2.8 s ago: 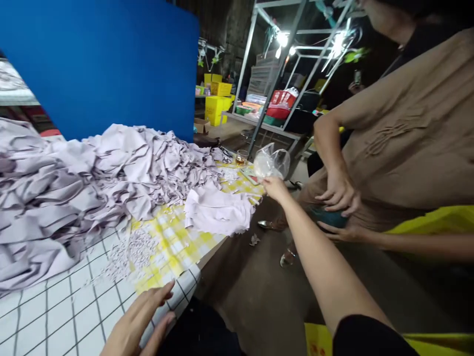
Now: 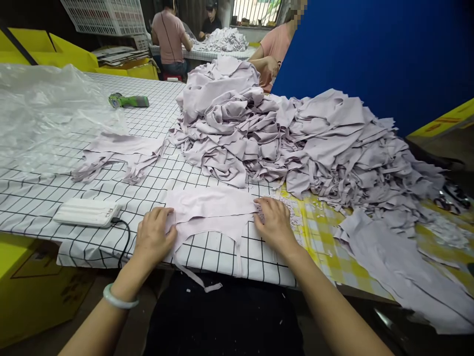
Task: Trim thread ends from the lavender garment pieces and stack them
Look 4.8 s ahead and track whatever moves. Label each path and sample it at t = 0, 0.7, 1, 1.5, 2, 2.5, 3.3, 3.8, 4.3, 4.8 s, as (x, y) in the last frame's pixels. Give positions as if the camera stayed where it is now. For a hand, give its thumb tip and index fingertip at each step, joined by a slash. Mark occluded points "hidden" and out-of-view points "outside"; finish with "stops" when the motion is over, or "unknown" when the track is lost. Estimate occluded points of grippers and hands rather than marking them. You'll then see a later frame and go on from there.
lavender garment piece with straps: (213, 213) (207, 214) (204, 209) (204, 212) (210, 211) (202, 210) (200, 209) stops
left hand: (174, 222)/(175, 210) (171, 208)/(166, 192) (165, 196)/(163, 183) (161, 203)/(163, 195) (175, 221)/(185, 211) (231, 260)/(242, 249) (235, 253)/(236, 260) (230, 222)/(228, 224) (222, 218)/(229, 217) (224, 209)/(225, 213)
right hand: (256, 213)/(252, 202) (244, 197)/(247, 203) (238, 200)/(241, 192) (241, 196)/(239, 186) (242, 217)/(242, 215) (245, 290)/(238, 287) (247, 196)/(244, 198) (228, 221)/(228, 235) (238, 222)/(237, 230) (232, 208)/(230, 213)

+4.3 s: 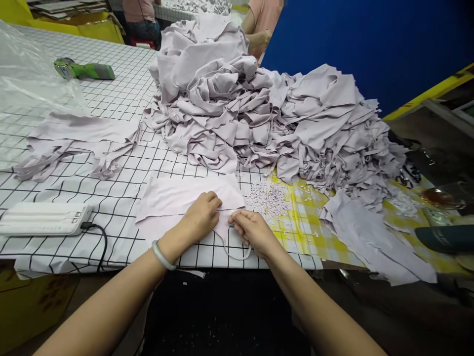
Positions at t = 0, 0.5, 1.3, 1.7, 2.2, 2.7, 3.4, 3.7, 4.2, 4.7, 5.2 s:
lavender garment piece with straps: (189, 203) (187, 200) (188, 198) (196, 202) (195, 210) (179, 224) (177, 213) (182, 212) (191, 204) stops
left hand: (214, 211)/(221, 209) (215, 201)/(217, 205) (215, 200)/(218, 204) (198, 202)/(202, 188) (142, 257)/(152, 243) (150, 259)/(156, 257) (146, 256)/(152, 256) (148, 226)/(157, 223) (173, 210)/(179, 213) stops
right hand: (232, 215)/(230, 223) (224, 201)/(222, 206) (219, 203)/(220, 213) (237, 253)/(236, 244) (173, 297)/(174, 275) (155, 288)/(143, 279) (154, 183)/(160, 186) (160, 236)/(164, 245) (179, 218)/(177, 224) (183, 213)/(179, 216) (184, 213)/(180, 216)

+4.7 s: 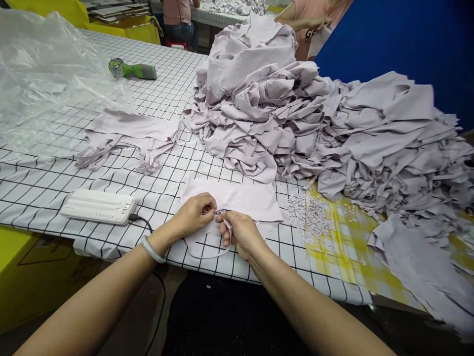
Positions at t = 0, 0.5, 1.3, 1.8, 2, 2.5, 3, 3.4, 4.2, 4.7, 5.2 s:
lavender garment piece with straps: (231, 206) (230, 206) (227, 206) (226, 207) (226, 206) (231, 208) (244, 223) hidden (120, 120) (120, 120) (107, 121)
left hand: (212, 211)/(215, 214) (212, 212)/(215, 214) (212, 213)/(215, 214) (213, 210)/(215, 212) (212, 210)/(215, 212) (191, 186)/(189, 188) (188, 181)/(183, 183) outside (104, 111)/(104, 115) (104, 122)/(101, 115) (87, 158)/(85, 161)
right hand: (222, 216)/(218, 219) (223, 216)/(219, 219) (222, 215)/(219, 220) (217, 214)/(215, 221) (218, 216)/(216, 224) (264, 219)/(262, 216) (271, 195)/(275, 190) (251, 95)/(252, 94) (170, 128)/(169, 123) (157, 137)/(161, 128) (135, 139)/(135, 132)

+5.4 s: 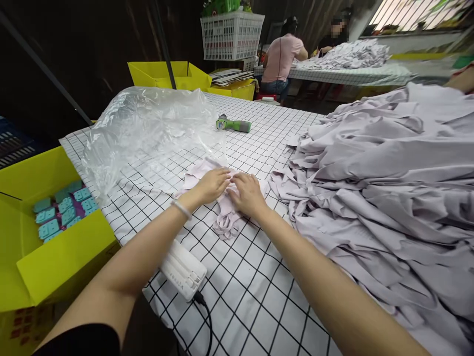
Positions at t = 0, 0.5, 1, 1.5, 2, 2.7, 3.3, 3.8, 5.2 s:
lavender garment piece with straps: (226, 193) (221, 181) hidden hidden hidden (223, 175) stops
left hand: (226, 183)/(229, 179) (240, 189)/(238, 178) outside unknown
right hand: (228, 192)/(229, 183) (218, 239)/(218, 229) unknown

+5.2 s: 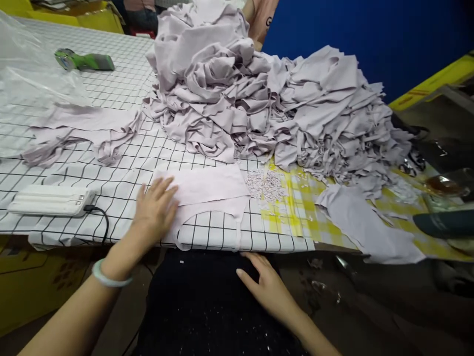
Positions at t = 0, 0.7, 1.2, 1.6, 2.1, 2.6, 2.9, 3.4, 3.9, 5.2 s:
left hand: (181, 205)/(185, 191) (245, 226)/(247, 228) (243, 223)/(246, 228) (243, 203)/(241, 204) (215, 202)/(221, 198) (214, 191)/(215, 196) (215, 190)/(215, 194) stops
right hand: (238, 262)/(236, 254) (289, 262)/(275, 255) (282, 167)/(269, 169) (242, 206)/(234, 214) (234, 209)/(233, 218) (223, 190)/(220, 196) (222, 189)/(219, 195) (220, 192)/(219, 197) (223, 192)/(221, 197) (218, 194)/(218, 201)

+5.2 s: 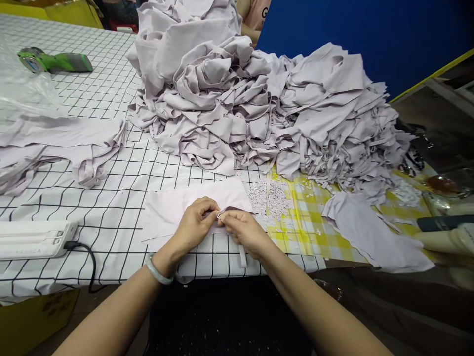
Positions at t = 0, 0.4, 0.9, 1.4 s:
lavender garment piece with straps: (196, 208) (196, 208) (197, 211) (201, 216)
left hand: (218, 212)/(221, 217) (218, 212)/(222, 217) (230, 209)/(236, 196) (215, 205)/(222, 193)
right hand: (221, 218)/(221, 225) (223, 215)/(224, 222) (250, 257)/(248, 241) (259, 308)/(252, 291)

